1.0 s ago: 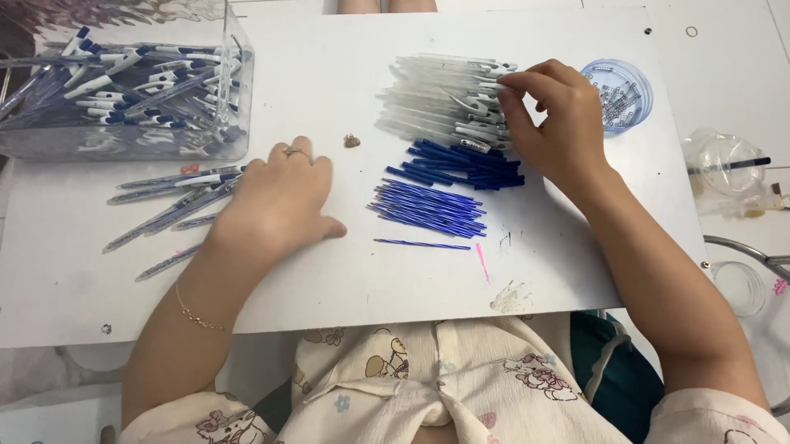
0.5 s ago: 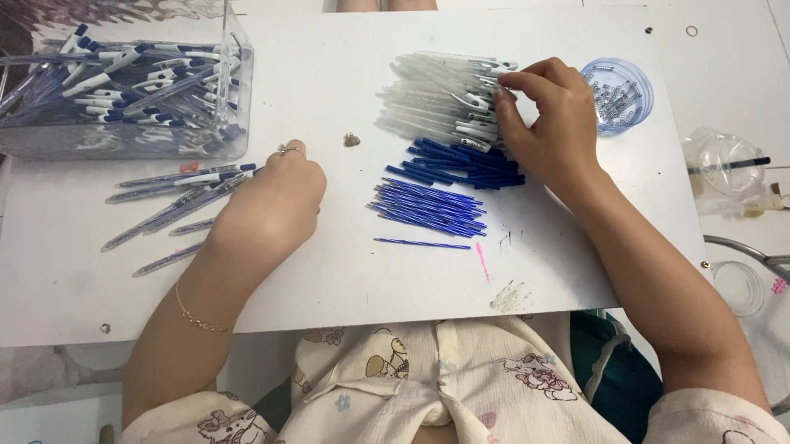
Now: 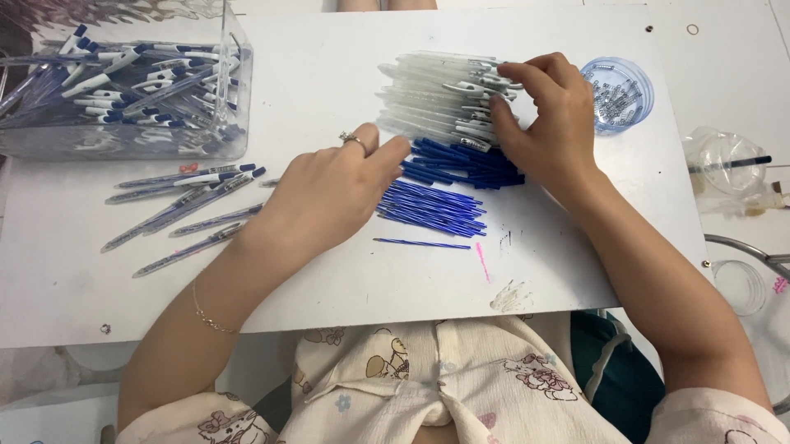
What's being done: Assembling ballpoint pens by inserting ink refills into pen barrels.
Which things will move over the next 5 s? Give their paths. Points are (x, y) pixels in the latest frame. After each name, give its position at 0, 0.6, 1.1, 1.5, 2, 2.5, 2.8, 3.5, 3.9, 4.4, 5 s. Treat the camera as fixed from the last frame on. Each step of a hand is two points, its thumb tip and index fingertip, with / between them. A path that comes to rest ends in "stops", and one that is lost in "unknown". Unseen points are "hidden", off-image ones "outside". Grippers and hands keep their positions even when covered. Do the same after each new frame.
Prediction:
clear pen barrel with white clip: (281, 181) (307, 169) (306, 178) (300, 175) (299, 190) (295, 176) (304, 129) (253, 120) (300, 147) (341, 156) (362, 158)
dark blue pen plunger: hidden (428, 176) (432, 168) (434, 167) (436, 166) (438, 157) (457, 128) hidden hidden hidden hidden
blue ink refill: hidden hidden hidden hidden hidden hidden (400, 127) (437, 183) hidden hidden hidden
left hand: (392, 169)/(387, 159) (427, 176)/(412, 165) (426, 181)/(422, 156) (420, 166)/(421, 157) (417, 175)/(424, 160) (408, 166)/(420, 153) (358, 120)/(355, 141) (353, 123)/(347, 150) (397, 158)/(386, 175) (425, 180)/(407, 194) (416, 155)/(416, 174)
right hand: (498, 98)/(498, 71) (433, 170)/(435, 170) (436, 165)/(444, 168) (446, 165)/(445, 147) (442, 163)/(442, 164) (448, 155)/(449, 161) (469, 128)/(479, 129) (468, 200)/(475, 200) (453, 188)/(451, 188) (441, 180)/(410, 188) (541, 80)/(545, 52)

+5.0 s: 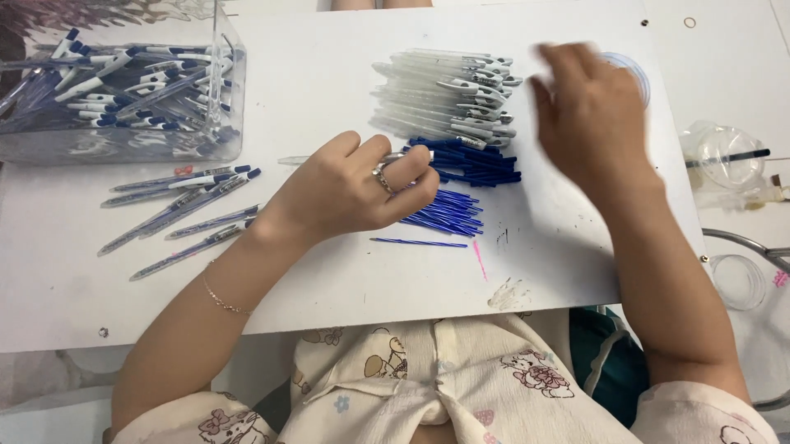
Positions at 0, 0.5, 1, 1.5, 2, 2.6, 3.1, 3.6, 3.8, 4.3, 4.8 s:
clear pen barrel with white clip: (355, 158) (439, 88) (439, 47) (439, 47) (439, 47) (421, 35) (422, 76) hidden hidden hidden hidden
pile of clear pen barrels: (444, 95) (444, 95) (444, 95) (444, 95) (444, 95) (444, 95) (444, 95) (426, 94) (417, 94) (407, 96) (394, 99)
assembled blue and white pen: (201, 203) (201, 203) (201, 203) (201, 203) (212, 183) (227, 155) (236, 148) (231, 151) (229, 152) (239, 148) (234, 141)
left hand: (410, 154)/(411, 174) (357, 112)/(369, 105) (234, 214)/(257, 213) (235, 198)/(261, 196) (285, 150)/(295, 137) (329, 129)/(328, 126) (332, 127)/(336, 123) (335, 129)/(339, 131) (334, 130)/(338, 127) (365, 138)/(354, 126) (371, 135)/(345, 125)
right hand: (536, 77)/(539, 48) (500, 89)/(493, 93) (576, 138)/(585, 122) (587, 135)/(592, 144) (589, 77)/(584, 66) (455, 42)/(436, 30) (467, 79)/(461, 72) (434, 90)/(427, 53) (421, 91)/(410, 52) (376, 96)/(362, 55) (452, 72)/(439, 32)

